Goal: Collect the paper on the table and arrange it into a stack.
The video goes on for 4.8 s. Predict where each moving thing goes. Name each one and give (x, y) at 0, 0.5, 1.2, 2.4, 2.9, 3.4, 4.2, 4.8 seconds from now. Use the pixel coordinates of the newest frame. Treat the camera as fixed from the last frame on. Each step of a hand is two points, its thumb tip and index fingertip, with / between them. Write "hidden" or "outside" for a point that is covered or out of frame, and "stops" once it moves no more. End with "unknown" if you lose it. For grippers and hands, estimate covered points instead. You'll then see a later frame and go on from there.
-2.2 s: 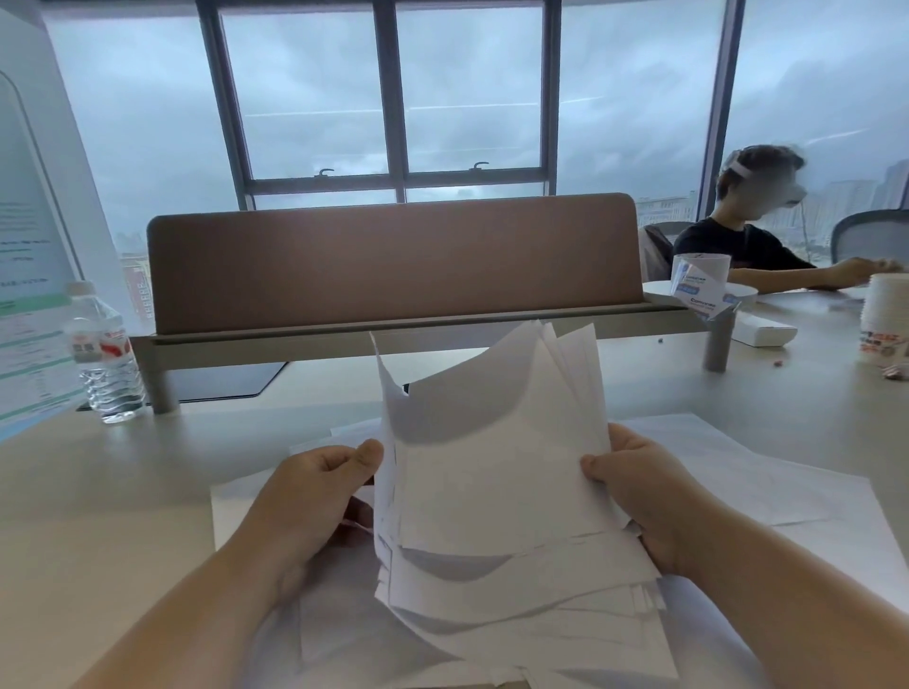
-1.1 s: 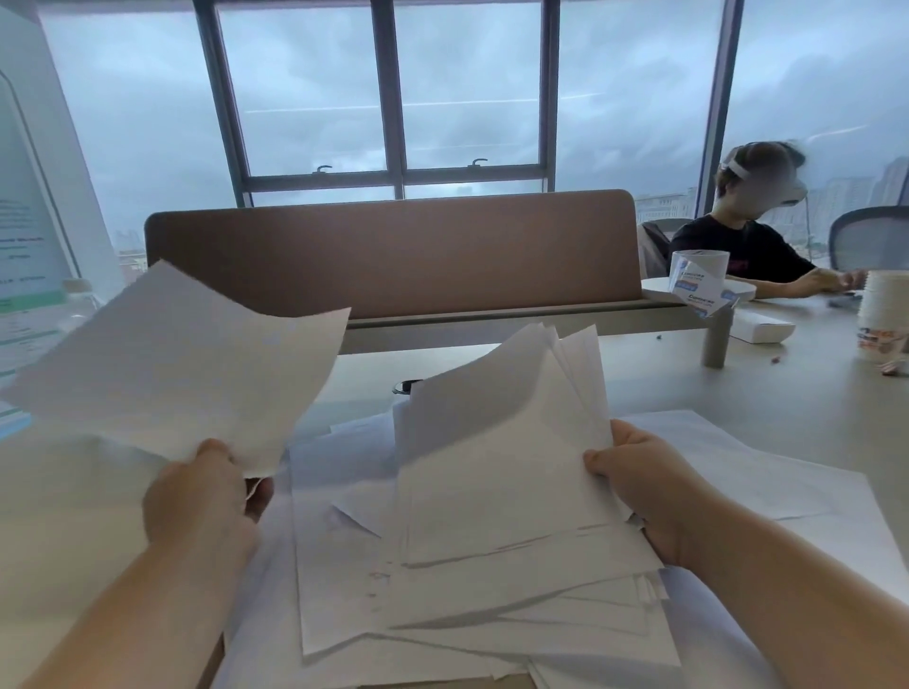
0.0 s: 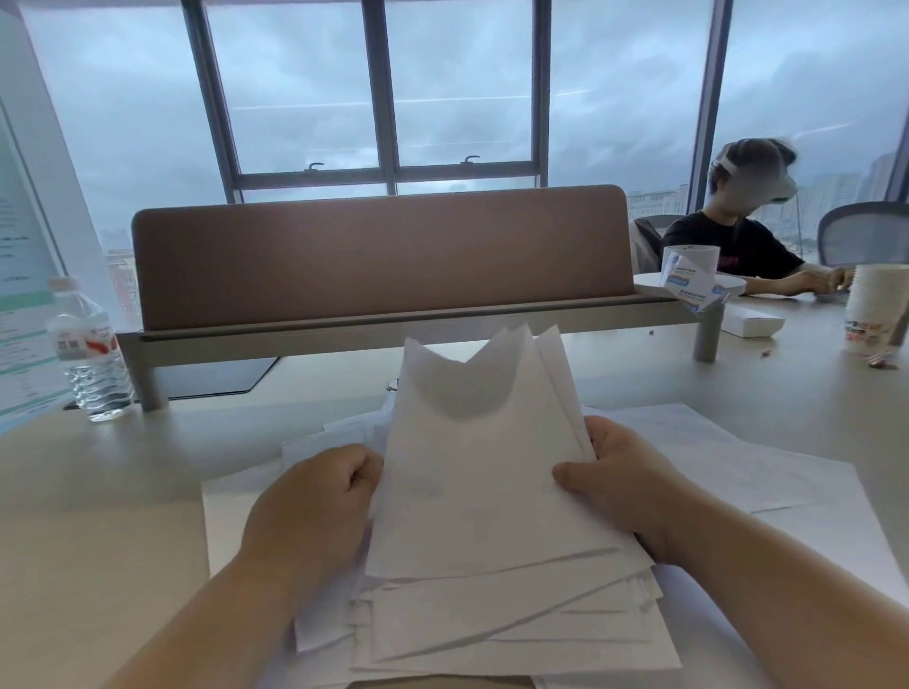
stack of white paper: (494, 497) (532, 425) (509, 471) (504, 476) (499, 481) (527, 489) (505, 478) (501, 487)
white paper sheet: hidden (391, 515) (368, 462) (299, 426) (385, 350) (492, 498) hidden hidden
left hand: (369, 461)/(367, 486) (385, 495)/(331, 502) (311, 439)/(312, 479) (217, 397)/(234, 434) (334, 381)/(354, 389) (390, 514)/(415, 513) (359, 497)/(301, 460) (318, 442)/(298, 481)
right hand: (556, 478)/(541, 449) (608, 442)/(595, 409) (586, 456)/(566, 428) (582, 464)/(557, 435) (580, 468)/(550, 439) (592, 454)/(570, 445) (589, 464)/(568, 447) (583, 465)/(560, 448)

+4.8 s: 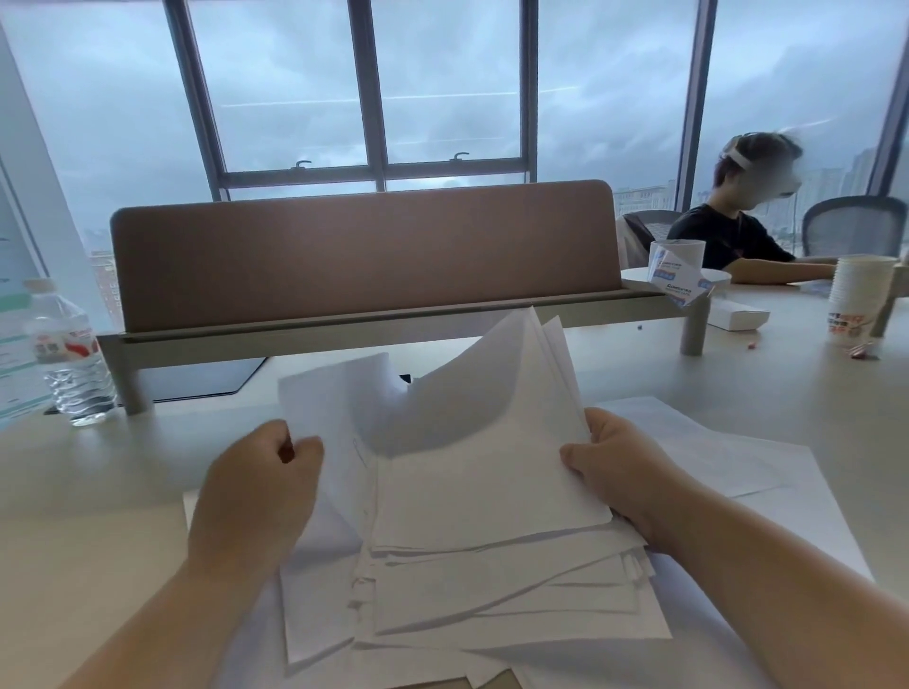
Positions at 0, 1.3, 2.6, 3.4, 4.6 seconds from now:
stack of white paper: (490, 483) (489, 482) (471, 513) (473, 513) (486, 518)
white paper sheet: (341, 433) (447, 518) (457, 534) hidden hidden
white paper sheet: hidden (313, 582) (315, 550) (318, 513) (391, 426)
bunch of white paper sheets: (315, 604) (315, 604) (315, 604) (267, 593) (302, 623)
left hand: (304, 442)/(283, 481) (367, 469)/(328, 454) (344, 499)/(286, 464) (304, 443)/(276, 444) (406, 446)/(410, 453)
right hand: (571, 459)/(548, 443) (555, 459)/(546, 432) (552, 479)/(529, 452) stops

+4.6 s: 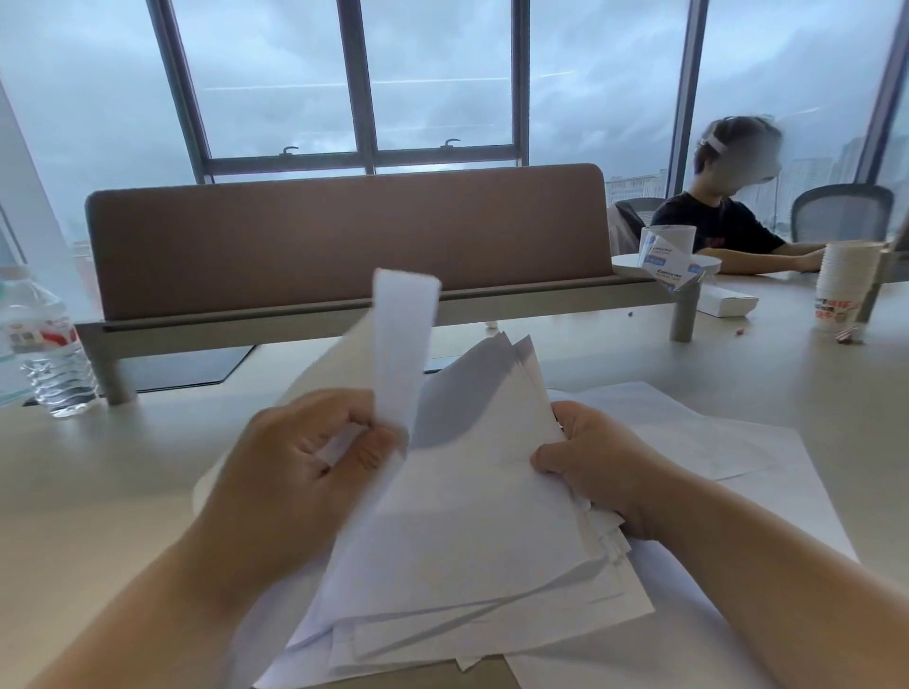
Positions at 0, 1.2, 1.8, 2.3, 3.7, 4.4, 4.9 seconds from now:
stack of white paper: (476, 504) (497, 538) (475, 490) (479, 461) (476, 465) (479, 470) (475, 475)
white paper sheet: (376, 412) (454, 495) (468, 447) hidden hidden hidden hidden
bunch of white paper sheets: (277, 611) (298, 586) (298, 586) (312, 535) (309, 526) (307, 456) (300, 381)
left hand: (392, 432)/(396, 439) (349, 502)/(396, 489) (329, 481)/(277, 459) (281, 420)/(273, 419) (283, 422)/(278, 427) (257, 427)/(257, 455) (243, 366)/(224, 428)
right hand: (544, 463)/(519, 437) (549, 400)/(535, 445) (568, 467)/(537, 456) (572, 457)/(537, 440) (560, 455)/(532, 440) stops

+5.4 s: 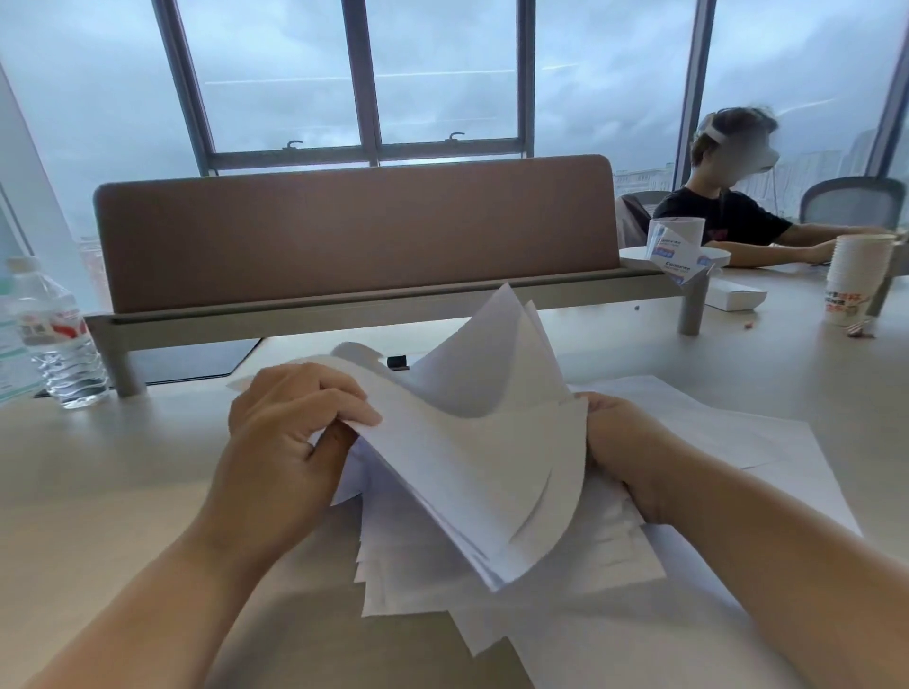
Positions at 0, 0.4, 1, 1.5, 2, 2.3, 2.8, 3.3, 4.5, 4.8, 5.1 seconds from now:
stack of white paper: (497, 455) (485, 461) (475, 442) (453, 443) (443, 476) (421, 458) (462, 384) (474, 413) (485, 487) (494, 476) (479, 470)
bunch of white paper sheets: (462, 462) (442, 468) (404, 428) (411, 457) hidden hidden hidden hidden hidden hidden hidden
white paper sheet: (344, 480) (344, 480) (344, 480) (344, 480) (344, 480) (344, 480) (344, 480) (338, 443) (490, 404) (461, 429) (413, 429)
left hand: (351, 413)/(373, 422) (319, 428)/(293, 406) (312, 418)/(323, 422) (311, 400)/(324, 423) (337, 411)/(340, 425) (309, 386)/(313, 400) (313, 434)/(271, 444) (341, 486)/(293, 436) (433, 468)/(428, 474) (414, 442)/(424, 437) (380, 432)/(395, 420)
right hand: (562, 445)/(532, 436) (582, 442)/(555, 429) (567, 430)/(538, 411) (565, 424)/(537, 402) (544, 418)/(509, 404) (519, 433)/(493, 425) (558, 404)/(542, 384) (561, 420)/(543, 401) (551, 435)/(527, 421) stops

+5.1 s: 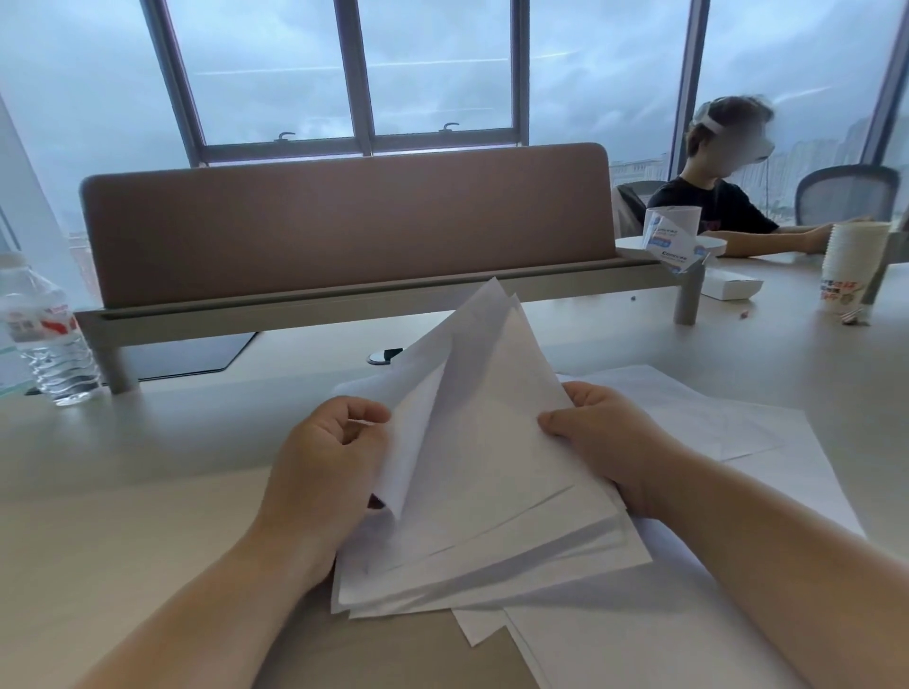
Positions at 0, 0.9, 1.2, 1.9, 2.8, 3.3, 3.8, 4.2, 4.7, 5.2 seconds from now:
stack of white paper: (476, 462) (475, 413) (451, 455) (487, 380) (474, 390) (470, 380) (470, 379) (500, 376) (468, 411) (467, 454)
white paper sheet: (405, 419) (396, 405) (431, 405) hidden hidden hidden hidden hidden hidden hidden
white paper sheet: (479, 625) (479, 625) (479, 625) (479, 625) (479, 625) (473, 585) (464, 588) (377, 465) (334, 407) (389, 284)
left hand: (375, 424)/(390, 412) (334, 415)/(335, 433) (371, 424)/(340, 393) (398, 477)/(396, 447) (431, 480)/(449, 492) (491, 473)/(489, 498) (458, 479)/(463, 500) (344, 430)/(313, 412) (387, 437)/(393, 441) (302, 387)/(331, 366)
right hand: (548, 425)/(523, 415) (566, 400)/(546, 383) (535, 396)/(517, 401) (565, 412)/(555, 378) (553, 419)/(545, 387) (549, 412)/(544, 378) (551, 406)/(544, 375) (573, 405)/(569, 375) (554, 422)/(541, 391) (557, 432)/(533, 409)

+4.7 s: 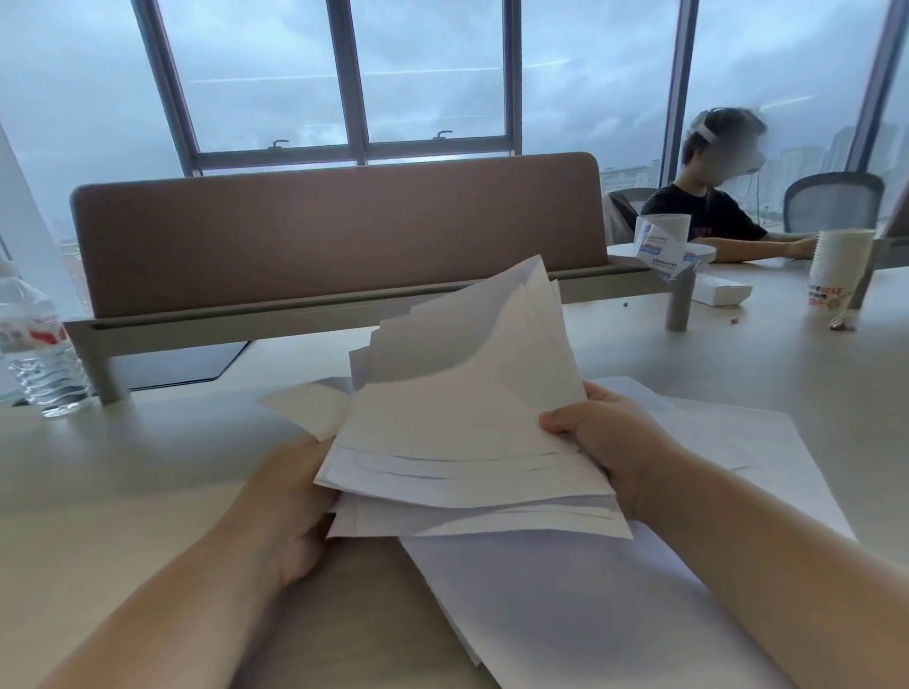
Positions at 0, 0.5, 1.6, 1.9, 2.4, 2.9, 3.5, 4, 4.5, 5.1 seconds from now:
stack of white paper: (462, 419) (462, 463) (441, 433) (450, 409) (503, 377) (497, 382) (484, 388) (461, 475) (461, 481) (492, 501)
white paper sheet: (327, 419) (380, 297) (433, 412) (443, 387) hidden hidden hidden hidden hidden hidden
white paper sheet: hidden hidden hidden hidden (403, 470) (397, 471) (370, 508) (324, 507) (232, 399) (477, 480)
left hand: (381, 447)/(387, 451) (295, 398)/(324, 376) (358, 441)/(368, 428) (341, 406)/(375, 415) (370, 453)/(330, 415) (384, 468)/(389, 467) (362, 493)/(345, 523) (321, 460)/(300, 493) (114, 360)/(126, 397) (367, 514)/(405, 518)
right hand: (547, 429)/(535, 399) (551, 439)/(526, 417) (540, 391)/(514, 408) (543, 418)/(528, 391) (577, 409)/(567, 389) (573, 413)/(564, 391) (576, 410)/(564, 390) (560, 444)/(528, 426) (561, 448)/(531, 436) (568, 446)/(562, 448)

